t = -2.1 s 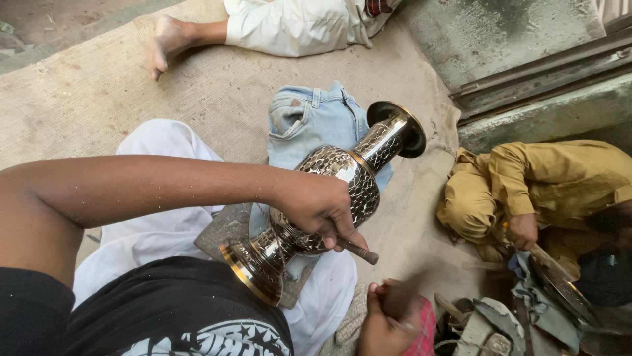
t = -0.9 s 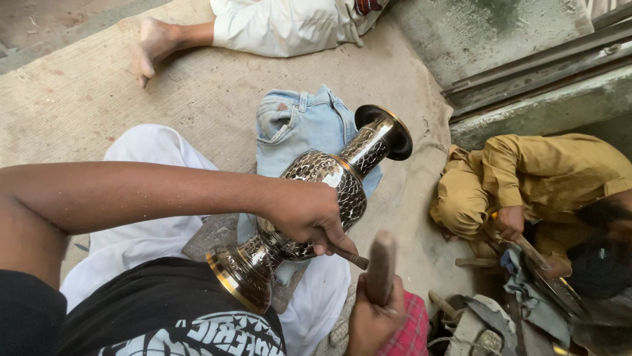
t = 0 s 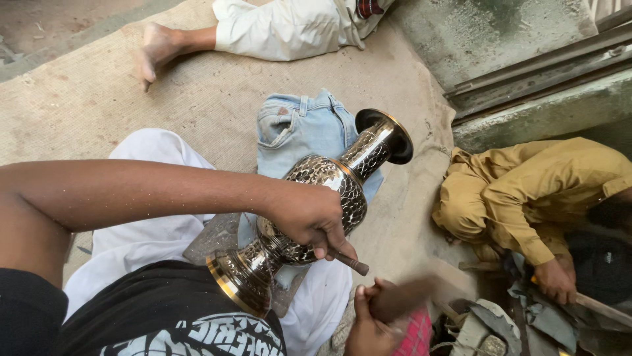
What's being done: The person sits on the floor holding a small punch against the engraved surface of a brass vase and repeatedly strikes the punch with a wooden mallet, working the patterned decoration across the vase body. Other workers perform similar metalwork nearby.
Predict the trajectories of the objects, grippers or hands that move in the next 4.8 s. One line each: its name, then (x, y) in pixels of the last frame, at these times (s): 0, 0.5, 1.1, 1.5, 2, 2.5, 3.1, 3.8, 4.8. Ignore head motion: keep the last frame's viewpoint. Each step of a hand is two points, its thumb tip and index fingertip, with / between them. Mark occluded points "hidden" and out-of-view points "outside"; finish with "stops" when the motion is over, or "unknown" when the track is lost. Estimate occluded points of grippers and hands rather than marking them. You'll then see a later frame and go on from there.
wooden stick mallet: (413, 295) (370, 318) (359, 272) (392, 302) (372, 291) (398, 299) (380, 292) (449, 327) (342, 230)
small metal punch: (348, 261) (339, 266) (341, 255) (343, 257) (345, 258) (344, 257) (346, 255) (345, 250) (306, 228)
left hand: (320, 261)/(357, 264) (310, 261)/(347, 265) (318, 261)/(358, 263) (316, 259)/(356, 261) (316, 257)/(356, 260) (315, 257)/(355, 260) (317, 256)/(358, 259) (318, 259)/(358, 252) (280, 229)/(316, 222)
right hand: (359, 288)/(380, 280) (354, 306)/(366, 302) (330, 295)/(354, 284) (363, 309)/(391, 295) (355, 308)/(375, 292) (356, 301)/(382, 291) (354, 304)/(376, 294) (373, 299)/(400, 295) (360, 269)/(371, 243)

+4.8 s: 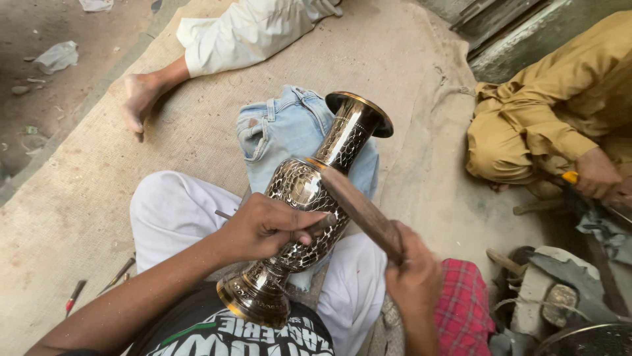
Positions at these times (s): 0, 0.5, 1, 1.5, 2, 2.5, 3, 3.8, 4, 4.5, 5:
wooden stick mallet: (363, 213) (345, 224) (388, 206) (388, 220) (366, 222) (425, 218) (445, 200) (408, 214) (432, 223) (447, 210) (530, 191)
small metal punch: (318, 224) (303, 235) (307, 231) (317, 232) (325, 233) (344, 229) (356, 227) (356, 227) (366, 223) (372, 223) (380, 224)
left hand: (295, 230)/(325, 217) (297, 236)/(314, 234) (285, 235)/(310, 224) (291, 234)/(322, 225) (299, 232)/(334, 229) (323, 241)/(350, 220) (340, 246)/(367, 219) (345, 243)/(370, 224) (348, 242)/(377, 219) (352, 244)/(381, 220) (358, 242)/(394, 222)
right hand: (392, 246)/(395, 219) (403, 240)/(387, 213) (388, 238)/(394, 209) (398, 245)/(392, 221) (402, 236)/(397, 222) (410, 236)/(420, 214) (425, 222)/(438, 205) (434, 235)/(429, 213) (422, 237)/(419, 213) (427, 230)/(438, 215) (439, 233)/(453, 212)

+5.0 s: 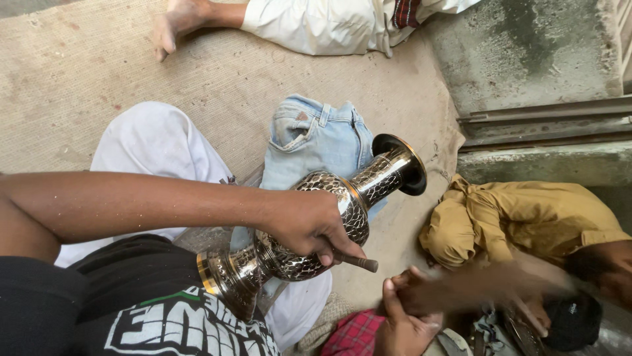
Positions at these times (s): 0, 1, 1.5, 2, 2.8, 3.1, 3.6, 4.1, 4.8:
wooden stick mallet: (474, 287) (443, 315) (403, 308) (413, 299) (474, 338) (407, 291) (417, 294) (487, 319) (460, 337)
small metal punch: (355, 261) (362, 271) (362, 276) (368, 274) (368, 273) (366, 273) (370, 274) (372, 276) (375, 278)
left hand: (327, 267)/(369, 265) (330, 274)/(374, 275) (333, 277)/(374, 281) (334, 273)/(380, 279) (334, 276)/(380, 276) (334, 277)/(376, 277) (337, 278)/(379, 279) (337, 279)/(383, 279) (340, 279)/(383, 283)
right hand: (387, 286)/(407, 274) (376, 313)/(383, 304) (382, 317)/(392, 308) (376, 315)/(388, 306) (398, 308)/(416, 296) (391, 303)/(408, 288) (399, 304)/(415, 290) (393, 311)/(418, 289) (403, 310)/(441, 302)

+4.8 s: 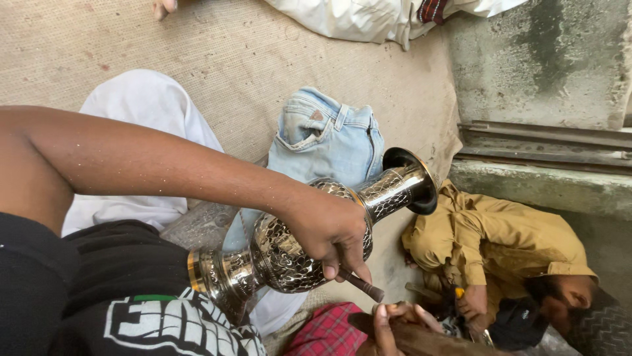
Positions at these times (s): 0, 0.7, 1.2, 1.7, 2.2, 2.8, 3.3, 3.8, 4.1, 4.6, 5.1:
wooden stick mallet: (430, 341) (441, 340) (381, 286) (317, 268) (313, 234) (319, 230) (392, 247) (327, 242) (393, 260) (340, 246) (376, 260)
small metal punch: (362, 285) (362, 286) (351, 253) (313, 204) (303, 225) (286, 230) (301, 234) (299, 243) (310, 243) (315, 252) (323, 254)
left hand: (328, 281)/(370, 291) (327, 282)/(368, 294) (317, 261)/(361, 254) (296, 222)/(321, 203) (276, 217)/(321, 222) (264, 222)/(308, 225) (264, 229)/(308, 230) (279, 232)/(312, 240) (275, 235)/(319, 239) (283, 235)/(327, 247) (289, 243)/(338, 251)
right hand: (380, 310)/(417, 307) (375, 309)/(397, 304) (344, 312)/(364, 296) (277, 283)/(301, 282) (292, 268)/(321, 258) (354, 272)/(364, 253) (354, 275)/(373, 255) (358, 287)/(365, 263) (349, 284)/(369, 264) (357, 287)/(368, 266) (359, 280)/(379, 269)

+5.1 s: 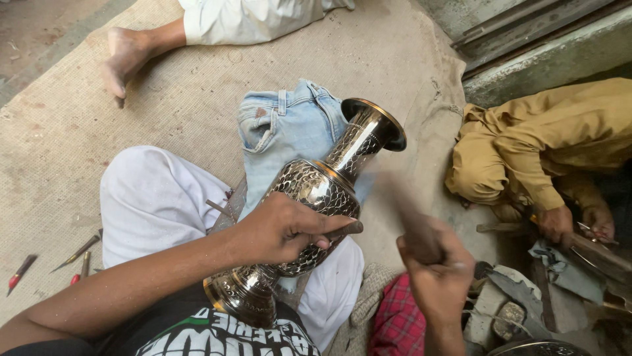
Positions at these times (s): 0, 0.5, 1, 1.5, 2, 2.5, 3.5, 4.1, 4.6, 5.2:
wooden stick mallet: (406, 216) (453, 209) (376, 246) (364, 223) (350, 206) (408, 193) (523, 188) (361, 200) (362, 200) (364, 206)
small metal punch: (343, 230) (349, 230) (331, 236) (328, 223) (321, 223) (330, 221) (336, 226) (343, 225) (342, 225) (334, 224)
left hand: (309, 235)/(353, 222) (321, 236)/(360, 224) (305, 234)/(348, 228) (299, 230)/(335, 211) (299, 231)/(327, 211) (299, 234)/(334, 212) (300, 234)/(342, 215) (308, 231)/(353, 216) (310, 229)/(352, 217) (303, 232)/(339, 213)
right hand: (399, 241)/(412, 222) (403, 248)/(414, 229) (410, 288)/(410, 268) (382, 272)/(385, 244) (405, 226)/(399, 206) (404, 225)/(416, 204) (410, 225)/(431, 209) (396, 235)/(391, 219) (396, 239)/(396, 223) (411, 239)/(405, 227)

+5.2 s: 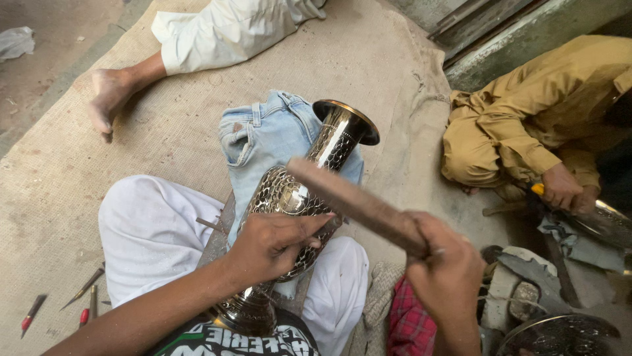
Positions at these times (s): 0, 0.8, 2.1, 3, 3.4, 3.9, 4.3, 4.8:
wooden stick mallet: (359, 206) (355, 220) (388, 256) (356, 239) (366, 199) (378, 178) (351, 184) (381, 188)
small metal punch: (328, 226) (340, 237) (332, 236) (304, 196) (315, 208) (320, 207) (323, 208) (327, 209)
left hand: (299, 239)/(330, 215) (313, 249)/(351, 233) (290, 232)/(341, 231) (300, 219)/(311, 187) (303, 223)/(320, 197) (300, 223)/(322, 196) (304, 222)/(326, 199) (303, 225)/(328, 200)
right hand: (410, 232)/(402, 221) (342, 259)/(361, 236) (371, 280)/(388, 262) (339, 273)/(355, 259) (406, 241)/(405, 208) (407, 211)/(406, 191) (411, 213)/(407, 185) (408, 224)/(404, 208)

